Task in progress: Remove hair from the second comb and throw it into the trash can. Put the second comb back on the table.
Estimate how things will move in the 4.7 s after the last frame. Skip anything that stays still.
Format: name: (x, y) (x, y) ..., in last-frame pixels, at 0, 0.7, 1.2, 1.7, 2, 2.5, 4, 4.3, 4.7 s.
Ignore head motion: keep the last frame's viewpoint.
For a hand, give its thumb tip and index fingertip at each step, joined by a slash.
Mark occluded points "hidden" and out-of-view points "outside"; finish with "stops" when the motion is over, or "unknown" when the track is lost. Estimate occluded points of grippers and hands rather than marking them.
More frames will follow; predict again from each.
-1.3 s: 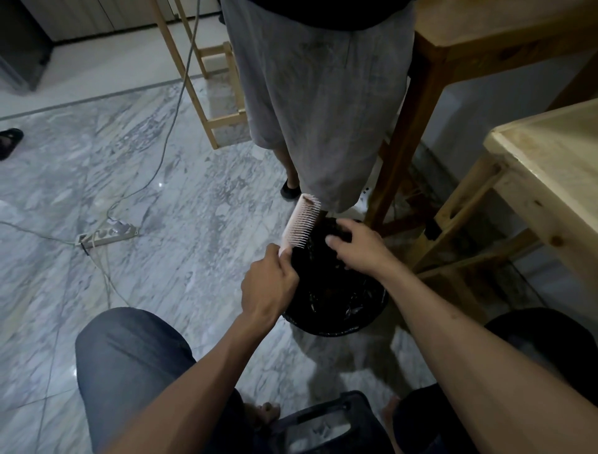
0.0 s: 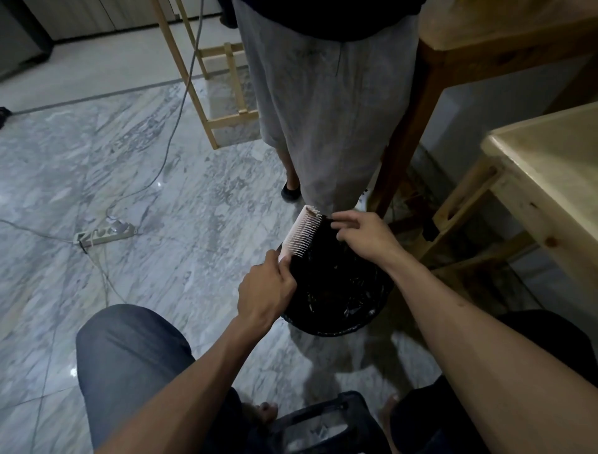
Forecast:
pale pink hairbrush: (299, 238) (285, 245) (308, 239) (316, 236) (318, 242) (320, 244) (360, 169) (473, 79) outside
left hand: (283, 255)/(277, 264) (272, 260)/(269, 277) (301, 257)/(297, 275) (310, 265)/(305, 261) (307, 269)/(302, 264) (306, 270)/(299, 263) (341, 211)/(342, 198) (433, 134)/(427, 120) outside
right hand: (338, 234)/(330, 216) (346, 219)/(343, 220) (319, 227)/(319, 231) (328, 221)/(334, 218) (331, 224)/(328, 224) (336, 231)/(338, 230) (378, 153)/(373, 161) (505, 58)/(494, 71) outside

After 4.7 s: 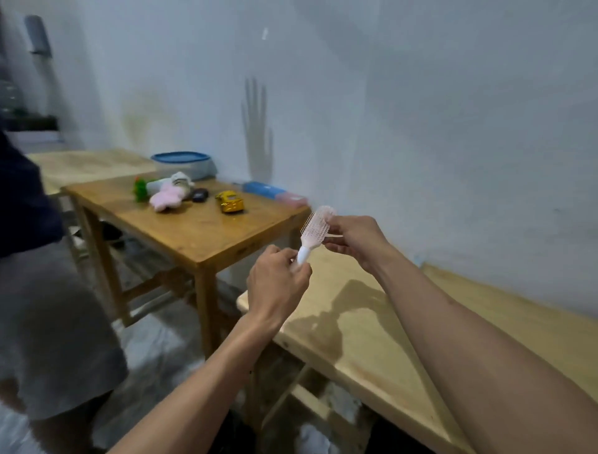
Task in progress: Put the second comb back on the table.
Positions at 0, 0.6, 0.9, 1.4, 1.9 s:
pale pink hairbrush: (314, 233) (443, 261) (447, 276) (436, 274) (435, 273)
left hand: (303, 260)/(300, 254) (440, 277)/(428, 277) (442, 291)/(441, 286) (431, 285)/(433, 277) (442, 284)/(433, 276)
right hand: (328, 221)/(323, 228) (454, 250)/(452, 256) (456, 268)/(455, 275) (446, 269)/(444, 274) (447, 268)/(447, 273)

